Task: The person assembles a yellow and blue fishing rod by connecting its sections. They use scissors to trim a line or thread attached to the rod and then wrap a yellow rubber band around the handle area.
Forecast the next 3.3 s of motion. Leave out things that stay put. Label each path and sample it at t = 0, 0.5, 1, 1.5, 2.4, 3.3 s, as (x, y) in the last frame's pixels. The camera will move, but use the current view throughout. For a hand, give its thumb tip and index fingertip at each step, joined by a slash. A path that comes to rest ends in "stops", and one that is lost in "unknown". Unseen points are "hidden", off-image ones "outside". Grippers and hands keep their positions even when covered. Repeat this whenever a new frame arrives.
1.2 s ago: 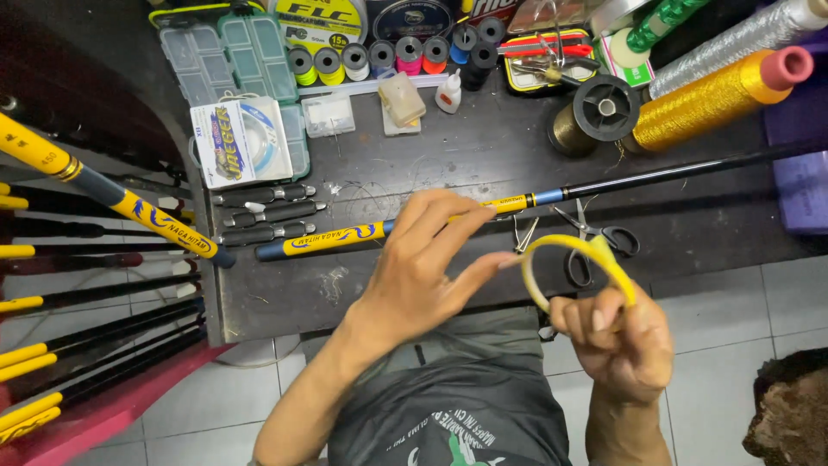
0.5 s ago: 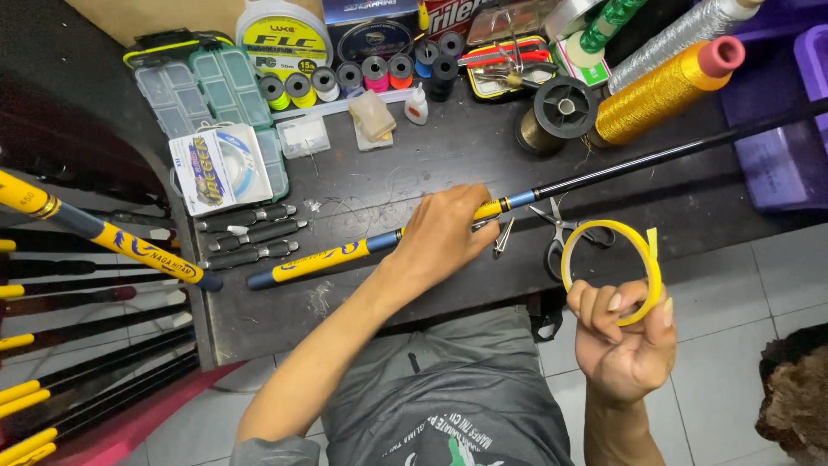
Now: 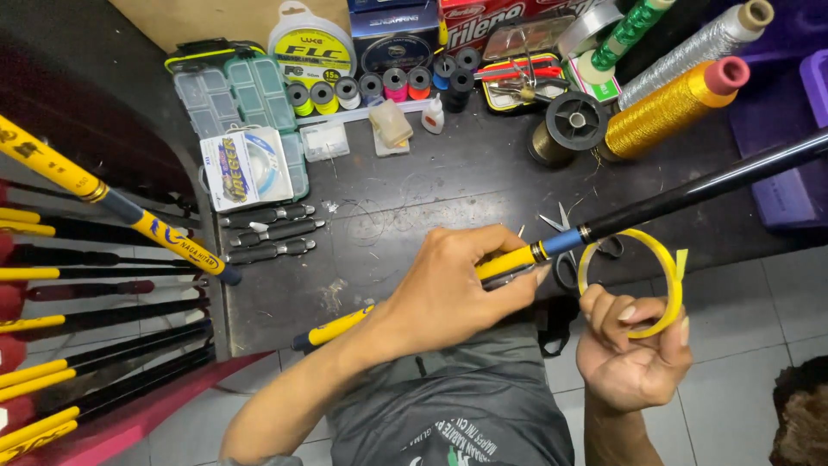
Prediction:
yellow, blue and black fishing rod: (560, 242) (494, 254) (442, 239) (389, 248) (378, 264) (370, 260)
thin yellow tape roll: (630, 282) (593, 256) (520, 248) (468, 240) (461, 247) (421, 256)
left hand: (539, 273)/(526, 271) (497, 301)/(495, 312) (451, 291)/(441, 255) (398, 287)/(383, 217) (392, 294)/(385, 256) (343, 269)/(385, 240)
right hand: (679, 322)/(625, 323) (636, 308)/(603, 274) (579, 288)/(554, 269) (516, 261)/(499, 253) (503, 273)/(491, 261) (456, 265)/(449, 259)

